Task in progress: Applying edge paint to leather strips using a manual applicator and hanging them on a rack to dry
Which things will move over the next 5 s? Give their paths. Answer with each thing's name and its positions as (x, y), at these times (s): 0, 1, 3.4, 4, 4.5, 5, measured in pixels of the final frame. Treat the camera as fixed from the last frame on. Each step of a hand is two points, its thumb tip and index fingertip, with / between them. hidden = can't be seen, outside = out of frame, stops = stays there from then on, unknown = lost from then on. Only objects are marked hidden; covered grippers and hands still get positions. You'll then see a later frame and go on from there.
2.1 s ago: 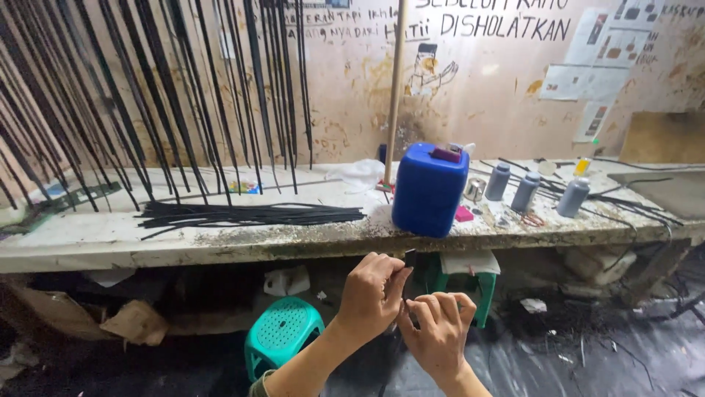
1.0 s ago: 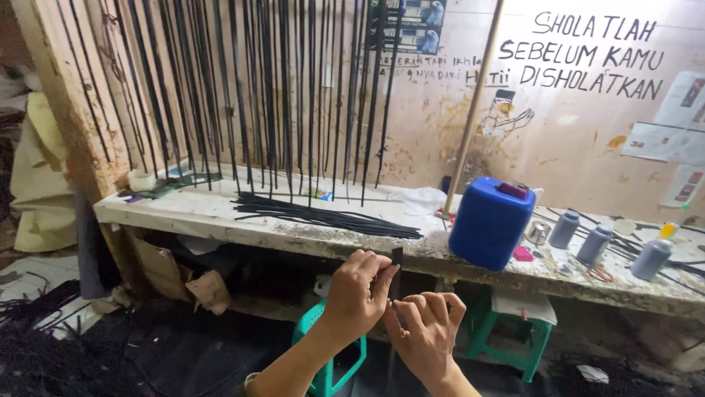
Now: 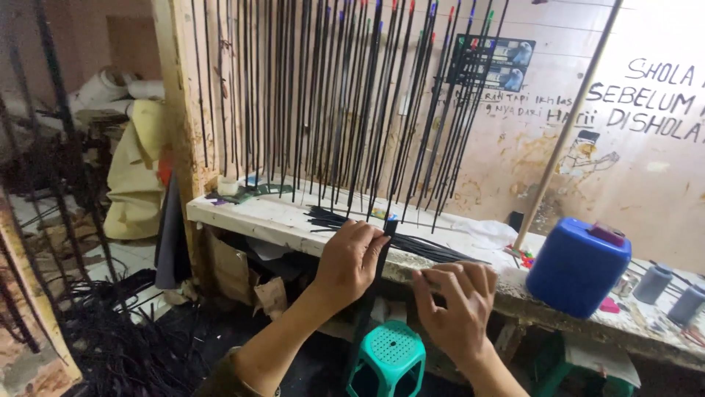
black leather strip: (365, 314) (266, 221) (261, 155) (264, 118) (264, 119) (268, 113)
left hand: (385, 239)/(379, 244) (295, 109)/(293, 111) (276, 60)/(274, 66) (272, 28)/(272, 33) (276, 26)/(274, 27) (278, 15)/(277, 21)
right hand: (413, 271)/(424, 280) (287, 70)/(290, 29) outside outside outside outside

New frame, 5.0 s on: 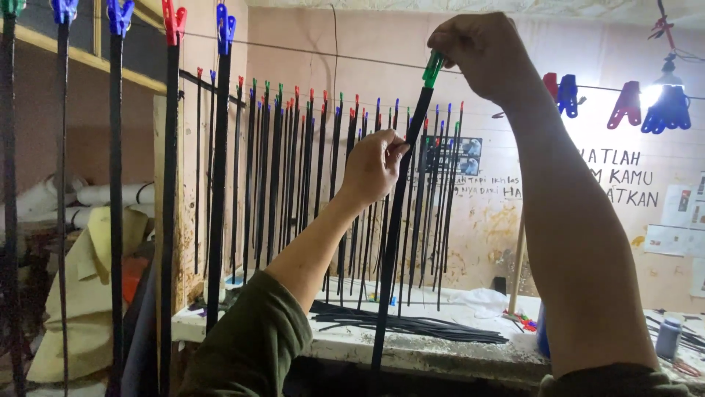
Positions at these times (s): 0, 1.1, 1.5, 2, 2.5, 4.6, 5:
black leather strip: (391, 232) (396, 234) (398, 237) (387, 234) (341, 232) (270, 233) hidden
green clothespin: (433, 68) (437, 74) (435, 80) (413, 79) (356, 72) hidden hidden
left hand: (405, 149)/(402, 154) (412, 142)/(408, 148) (413, 143)/(411, 148) (388, 163)/(388, 167) (333, 192)/(335, 180) (252, 188)/(256, 193) (415, 287)/(411, 282)
right hand: (435, 39)/(429, 43) (437, 47)/(434, 52) (433, 57)/(427, 54) (408, 55)/(408, 48) (349, 44)/(352, 48) (392, 109)/(386, 84) (553, 294)/(549, 272)

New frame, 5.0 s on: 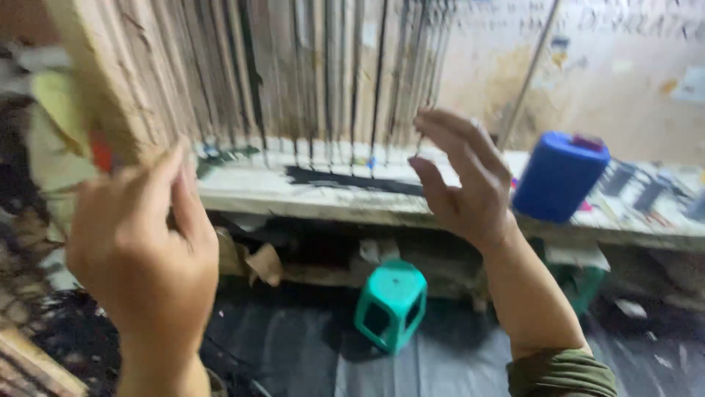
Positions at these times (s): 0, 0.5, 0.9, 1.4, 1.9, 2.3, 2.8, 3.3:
left hand: (186, 159)/(187, 151) (476, 230)/(478, 225) (491, 207)/(491, 208) (481, 189)/(480, 190) (472, 190)/(470, 191) (465, 191)/(464, 191) (464, 189)/(463, 189) (493, 149)/(493, 150)
right hand: (416, 159)/(418, 125) (533, 229)/(536, 216) (506, 209)/(508, 200) (490, 186)/(490, 180) (469, 193)/(468, 193) (462, 202)/(464, 202) (463, 204)/(464, 204) (506, 146)/(513, 139)

